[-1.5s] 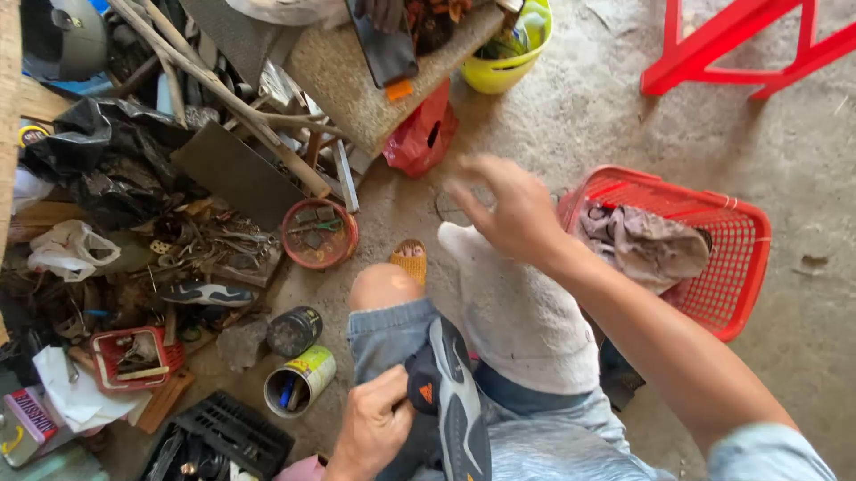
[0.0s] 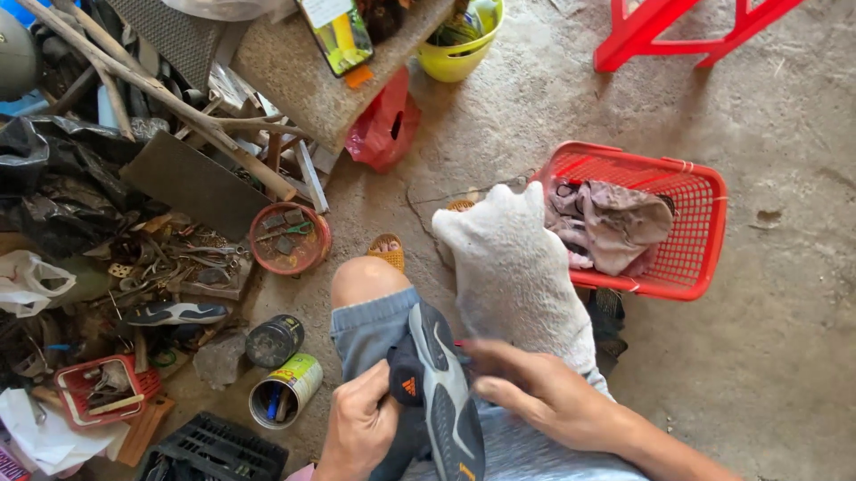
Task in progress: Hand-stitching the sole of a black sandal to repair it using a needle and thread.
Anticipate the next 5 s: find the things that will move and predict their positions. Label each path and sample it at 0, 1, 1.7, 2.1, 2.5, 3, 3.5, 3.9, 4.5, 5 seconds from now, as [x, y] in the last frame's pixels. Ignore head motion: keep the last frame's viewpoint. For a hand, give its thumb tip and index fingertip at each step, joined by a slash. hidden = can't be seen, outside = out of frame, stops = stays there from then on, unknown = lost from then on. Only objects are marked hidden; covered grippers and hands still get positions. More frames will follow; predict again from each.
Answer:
black sandal with grey sole: [439, 390] [476, 381] [483, 380] [484, 379] [497, 389] [489, 374] [487, 371] [487, 371] [526, 340] [532, 335]
metal stitching needle: hidden hidden hidden hidden hidden [377, 426] [407, 402] [417, 404] [457, 371] [474, 345]
left hand: [398, 383]/[400, 396] [432, 369]/[428, 379] [434, 375]/[432, 379] [439, 376]/[424, 374] [446, 389]/[448, 330] [413, 417]/[359, 407] [437, 386]/[409, 400] [425, 387]/[433, 358] [448, 350]/[447, 342] [471, 331]/[463, 340]
right hand: [480, 385]/[457, 349] [568, 381]/[557, 388] [545, 356]/[473, 331] [524, 342]/[461, 329] [491, 338]/[472, 336] [501, 342]/[465, 336] [565, 399]/[535, 380] [572, 458]/[574, 445] [569, 351]/[557, 369] [582, 333]/[557, 356]

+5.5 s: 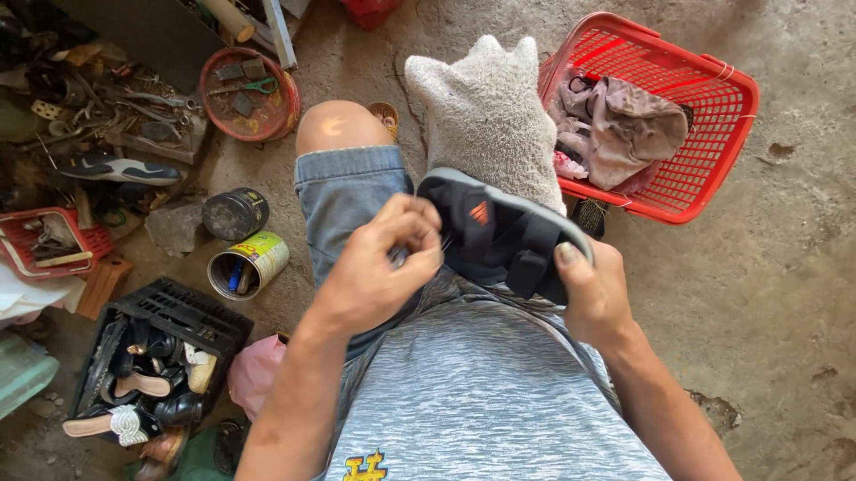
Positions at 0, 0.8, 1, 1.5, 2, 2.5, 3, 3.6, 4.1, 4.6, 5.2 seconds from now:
black sandal with grey sole: [503, 235] [518, 246] [508, 245] [472, 222] [470, 221] [463, 253] [465, 226] [485, 227] [486, 218] [484, 216] [468, 227]
metal stitching needle: [439, 234] [436, 233] [445, 265] hidden hidden hidden hidden hidden [435, 174] [439, 177] [440, 198]
left hand: [439, 255]/[435, 257] [421, 228]/[416, 237] [440, 273]/[434, 277] [262, 392]/[264, 395] [83, 410]/[84, 397] [63, 373]/[78, 364] [352, 304]/[338, 247] [355, 207]/[381, 170] [389, 223]/[415, 189] [392, 227]/[421, 190] [395, 242]/[419, 206]
right hand: [561, 251]/[546, 271] [588, 263]/[582, 284] [576, 272]/[561, 269] [520, 249]/[518, 213] [493, 259]/[503, 215] [660, 153]/[673, 201] [483, 283]/[492, 223] [536, 217]/[505, 212] [544, 192]/[504, 199] [541, 205]/[524, 227] [483, 271]/[499, 197]

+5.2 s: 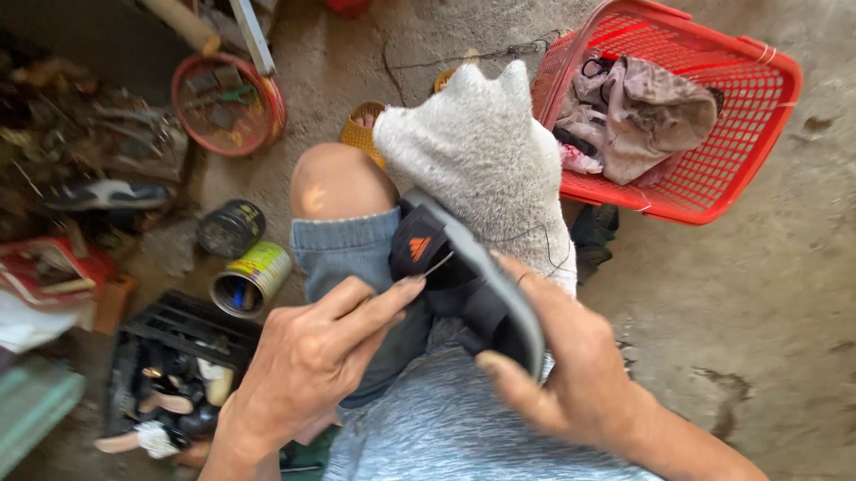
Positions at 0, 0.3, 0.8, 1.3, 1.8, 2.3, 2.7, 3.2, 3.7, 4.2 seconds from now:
black sandal with grey sole: [471, 278] [410, 304] [417, 306] [431, 305] [444, 300] [438, 297] [430, 308] [430, 308] [430, 308] [449, 292]
metal stitching needle: [437, 265] [399, 281] [400, 281] [402, 280] [421, 271] [412, 272] [345, 317] [379, 314] [395, 305] [425, 315]
black thread: [542, 243] [542, 243] [542, 243] [553, 243] [564, 244] [562, 239] [560, 236] [555, 255] [416, 267] [431, 284]
left hand: [390, 316]/[414, 279] [357, 309]/[388, 291] [380, 291]/[412, 275] [390, 291]/[381, 283] [424, 286]/[404, 296] [419, 281]/[385, 291] [366, 329]/[315, 359] [392, 327]/[349, 355] [390, 297]/[393, 287] [431, 333]/[429, 367]
right hand: [487, 359]/[503, 264] [444, 386]/[467, 298] [436, 384]/[471, 293] [527, 256]/[537, 221] [506, 295]/[491, 275] [495, 282]/[482, 231] [475, 273]/[468, 248] [546, 325]/[520, 320] [431, 374]/[480, 274] [488, 335]/[475, 281]

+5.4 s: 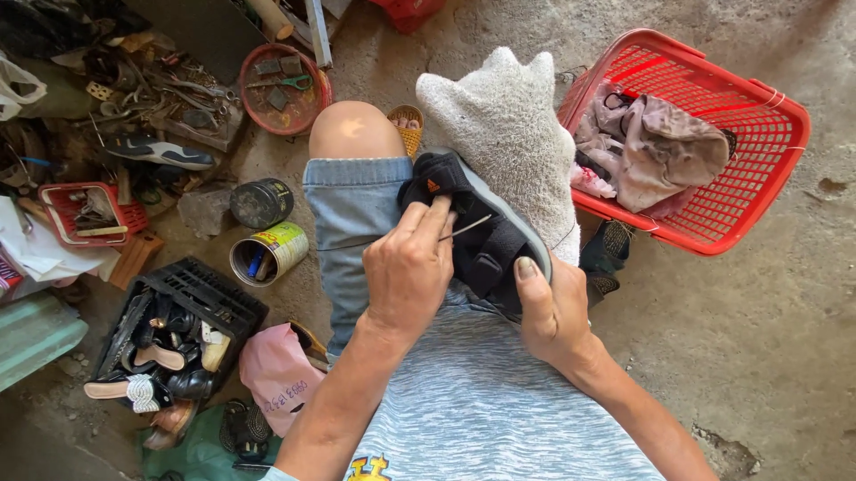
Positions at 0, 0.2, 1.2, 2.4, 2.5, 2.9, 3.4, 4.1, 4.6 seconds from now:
black sandal with grey sole: [484, 234] [489, 231] [478, 225] [484, 233] [491, 229] [498, 221] [501, 218] [467, 236] [497, 224]
metal stitching needle: [468, 227] [474, 213] [67, 358] [480, 300] [476, 294] [413, 204] [477, 207] [446, 230] hidden
black thread: [345, 246] [372, 237] [474, 205] hidden hidden hidden [539, 268] stops
left hand: [449, 217]/[451, 195] [449, 206]/[452, 197] [91, 319]/[80, 314] [465, 269]/[474, 229] [461, 262]/[468, 224] [381, 251]/[389, 219] [440, 254]/[458, 218] [398, 250]/[440, 225] [414, 237]/[454, 218]
right hand: [529, 266]/[521, 291] [546, 255]/[538, 285] [525, 261]/[538, 276] [503, 306]/[537, 240] [532, 273]/[541, 269] [561, 238]/[562, 255] [559, 234]/[548, 229] [472, 302]/[490, 249] [511, 282]/[495, 245]

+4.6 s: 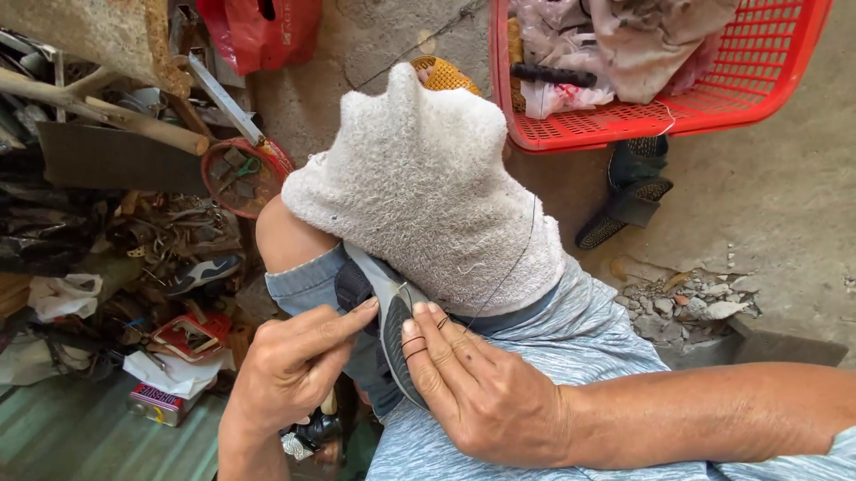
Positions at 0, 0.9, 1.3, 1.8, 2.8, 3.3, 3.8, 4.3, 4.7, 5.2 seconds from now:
black sandal with grey sole: [395, 318] [391, 328] [384, 328] [380, 341] [412, 310] [418, 291] [418, 280] [417, 281] [407, 295] [416, 294]
metal stitching needle: hidden hidden [365, 309] [324, 379] [356, 320] [402, 395] [437, 361] [448, 346] [416, 344] [371, 340]
black thread: [515, 261] [447, 267] [416, 270] [360, 337] hidden hidden [401, 300] [331, 327] [344, 325] [364, 321]
left hand: [349, 336]/[372, 305] [361, 320]/[359, 325] [363, 318]/[357, 322] [345, 372]/[321, 399] [342, 328]/[351, 320] [389, 372]/[385, 367] [422, 358]/[419, 362] [415, 328]/[411, 315] [407, 359]/[417, 380] [344, 333]/[339, 344]
right hand: [430, 377]/[406, 335] [437, 362]/[428, 353] [412, 306]/[400, 288] [433, 299]/[415, 293] [440, 361]/[427, 298] [460, 313]/[434, 273] [465, 297]/[441, 263] [467, 298]/[439, 262] [452, 312]/[427, 274] [457, 313]/[459, 294]

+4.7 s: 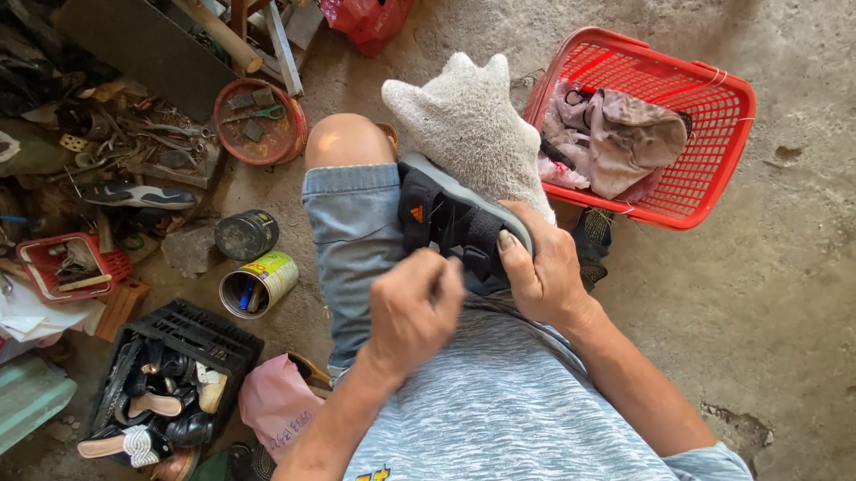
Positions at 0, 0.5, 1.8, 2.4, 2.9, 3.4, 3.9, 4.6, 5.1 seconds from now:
black sandal with grey sole: [463, 219] [464, 226] [454, 226] [442, 232] [463, 220] [474, 218] [473, 216] [470, 212] [446, 225]
metal stitching needle: [465, 255] [439, 229] [114, 394] [417, 282] [411, 285] [408, 217] [452, 207] [454, 206] [432, 225]
black thread: [396, 225] [434, 214] [369, 289] [335, 174] stops
left hand: [454, 266]/[450, 293] [413, 218]/[410, 222] [133, 391]/[136, 398] [406, 261]/[400, 237] [413, 255]/[411, 256] [385, 261]/[386, 228] [430, 254]/[437, 223] [432, 249]/[439, 221] [384, 249]/[423, 222]
right hand: [506, 237]/[486, 206] [500, 247]/[496, 241] [494, 280]/[509, 259] [658, 254]/[626, 259] [501, 283]/[512, 214] [534, 238]/[553, 246] [532, 232]/[524, 219] [530, 232]/[521, 214] [470, 297]/[477, 230]

